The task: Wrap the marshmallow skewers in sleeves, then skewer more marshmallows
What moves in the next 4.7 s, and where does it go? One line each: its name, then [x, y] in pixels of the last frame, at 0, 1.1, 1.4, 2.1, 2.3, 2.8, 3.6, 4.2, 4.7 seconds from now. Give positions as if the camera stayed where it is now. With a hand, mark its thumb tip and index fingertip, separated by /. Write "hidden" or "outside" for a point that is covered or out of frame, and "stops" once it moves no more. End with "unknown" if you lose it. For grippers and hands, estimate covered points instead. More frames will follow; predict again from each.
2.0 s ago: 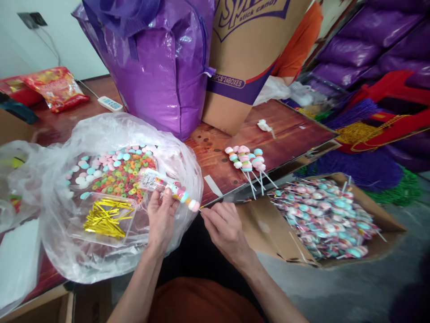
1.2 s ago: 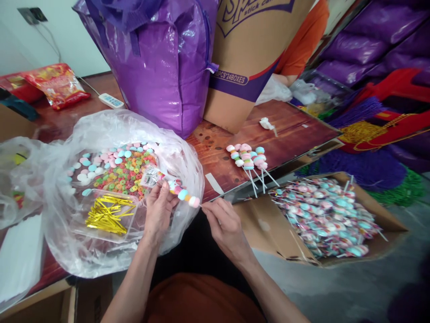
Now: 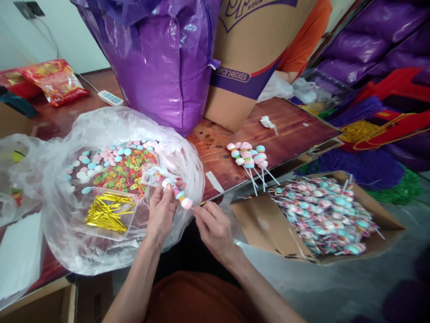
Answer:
pastel marshmallow skewer with pink end: [177, 194] [169, 186] [168, 191] [158, 187] [152, 186] [115, 197] [55, 216] [54, 217] [72, 205]
clear printed plastic sleeve: [162, 179] [164, 182] [163, 185] [157, 184] [152, 185] [115, 197] [54, 214] [53, 215] [71, 204]
left hand: [172, 184]/[172, 183] [173, 186]/[180, 190] [164, 184]/[172, 191] [163, 187]/[171, 190] [166, 191]/[172, 193] [138, 207]/[148, 203] [67, 231]/[79, 235] [67, 234]/[62, 238] [79, 226]/[80, 227]
right hand: [198, 211]/[189, 213] [186, 204]/[181, 210] [189, 207]/[187, 215] [182, 209]/[181, 219] [176, 210]/[182, 227] [144, 208]/[154, 223] [128, 204]/[126, 205] [114, 207]/[111, 208] [113, 215]/[115, 219]

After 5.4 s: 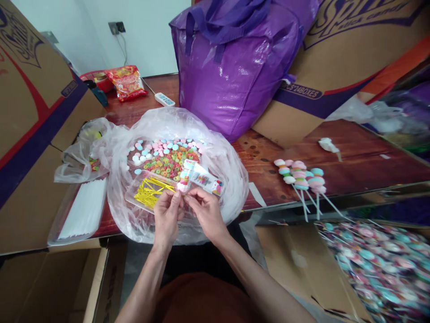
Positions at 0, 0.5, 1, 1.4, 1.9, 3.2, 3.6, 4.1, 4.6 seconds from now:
pastel marshmallow skewer with pink end: [185, 177] [197, 177] [210, 178] [226, 177] [260, 242] hidden hidden hidden hidden
clear printed plastic sleeve: [186, 175] [197, 176] [211, 177] [226, 176] [260, 245] hidden hidden hidden hidden
gold twist tie: [181, 194] [193, 199] [205, 197] [221, 196] [273, 204] hidden hidden hidden hidden
clear printed plastic sleeve: hidden hidden hidden hidden hidden [214, 178] [229, 182] [241, 182] [241, 179]
left hand: [182, 192]/[177, 201] [196, 194]/[191, 198] [210, 195]/[205, 200] [227, 199]/[219, 198] [246, 189]/[256, 210] [219, 180]/[216, 181] [236, 192]/[233, 198] [258, 192]/[243, 192] [254, 174]/[240, 176]
right hand: [185, 195]/[185, 201] [195, 197]/[201, 203] [209, 195]/[212, 204] [229, 204]/[218, 199] [277, 209]/[272, 219] [263, 209]/[260, 202] [251, 193]/[249, 198] [270, 192]/[264, 206] [291, 193]/[291, 191]

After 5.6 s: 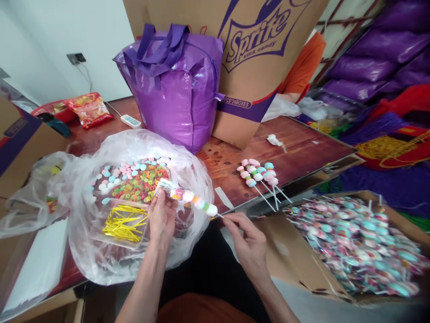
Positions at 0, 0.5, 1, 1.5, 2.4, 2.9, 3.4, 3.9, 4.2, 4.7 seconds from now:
pastel marshmallow skewer with orange and green rings: [194, 200] [192, 207] [218, 187] [186, 183] [185, 187] [188, 184] [183, 184] [178, 187] [177, 187] [207, 196]
clear printed plastic sleeve: [168, 190] [170, 192] [166, 188] [175, 198] [183, 201] [185, 199] [183, 198] [181, 199] [181, 200] [173, 194]
left hand: [163, 188]/[163, 191] [165, 190]/[165, 195] [170, 193]/[170, 198] [177, 198]/[177, 205] [179, 201]/[176, 202] [174, 199]/[170, 203] [176, 202]/[175, 205] [177, 201]/[178, 205] [182, 204]/[178, 208] [167, 195]/[168, 200]
right hand: [226, 219]/[222, 222] [222, 224]/[218, 225] [223, 214]/[220, 215] [200, 205]/[197, 204] [208, 201]/[205, 204] [211, 201]/[208, 204] [208, 198]/[205, 203] [205, 198]/[201, 203] [205, 198]/[201, 202] [231, 214]/[227, 220]

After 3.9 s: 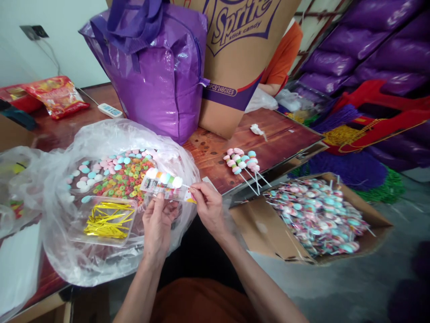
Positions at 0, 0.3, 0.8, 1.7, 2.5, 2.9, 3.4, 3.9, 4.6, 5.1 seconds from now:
pastel marshmallow skewer with orange and green rings: [165, 179] [164, 179] [195, 186] [187, 199] [173, 196] [166, 193] [142, 193] [76, 221] [60, 222] [123, 200]
clear printed plastic sleeve: [168, 191] [168, 192] [160, 187] [160, 187] [166, 191] [165, 191] [142, 193] [76, 220] [59, 220] [123, 197]
left hand: [163, 193]/[165, 197] [170, 196]/[165, 200] [153, 188]/[155, 193] [160, 190]/[160, 194] [171, 193]/[174, 192] [172, 196]/[175, 195] [157, 201]/[161, 202] [89, 235]/[102, 230] [68, 237]/[77, 242] [119, 222]/[119, 224]
right hand: [193, 188]/[189, 194] [192, 188]/[188, 193] [218, 202]/[214, 207] [215, 213]/[210, 216] [199, 216]/[195, 223] [185, 210]/[184, 221] [169, 219]/[171, 229] [108, 235]/[115, 251] [128, 206]/[125, 210] [122, 219]/[130, 224]

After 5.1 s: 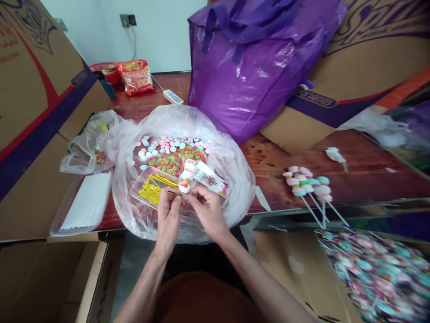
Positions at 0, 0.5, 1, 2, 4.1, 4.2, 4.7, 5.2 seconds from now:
pastel marshmallow skewer with orange and green rings: [187, 177] [210, 179] [234, 187] [271, 219] hidden hidden hidden hidden
clear printed plastic sleeve: [187, 175] [211, 177] [235, 185] [271, 219] hidden hidden hidden hidden
gold twist tie: [176, 191] [205, 197] [223, 203] hidden hidden hidden hidden hidden
clear printed plastic sleeve: hidden hidden hidden hidden [244, 187] [246, 186] [262, 190] [311, 143]
left hand: [181, 195]/[179, 197] [207, 194]/[197, 201] [231, 202]/[226, 198] unknown
right hand: [183, 194]/[187, 201] [212, 195]/[212, 201] [227, 199]/[225, 200] [279, 212]/[275, 218] [262, 194]/[257, 200] [269, 198]/[265, 204] [298, 197]/[285, 210] [316, 199]/[306, 199]

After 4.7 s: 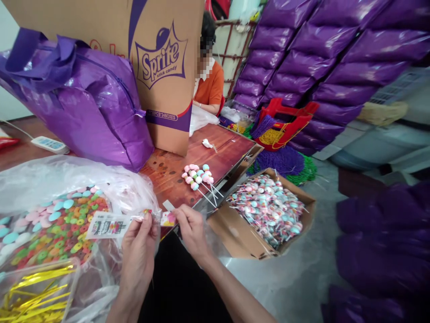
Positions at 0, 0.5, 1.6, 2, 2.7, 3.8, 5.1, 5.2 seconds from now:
clear printed plastic sleeve: [142, 223] [181, 151] [170, 182] [170, 187] [166, 180] [124, 240] [112, 229] [111, 230]
pink marshmallow skewer with blue end: hidden [191, 179] [182, 197] [180, 198] [176, 194] [162, 198] [156, 208] [151, 221]
left hand: [153, 215]/[148, 219] [181, 159]/[182, 160] [172, 186]/[175, 186] [174, 188]/[175, 193] [170, 181]/[171, 186] [120, 242]/[123, 243] [93, 229]/[101, 237] [92, 229]/[99, 238]
right hand: [174, 208]/[174, 223] [202, 190]/[198, 193] [197, 210]/[193, 216] [195, 211]/[191, 218] [188, 206]/[183, 211] [151, 232]/[160, 251] [174, 219]/[173, 224] [173, 230]/[171, 235]

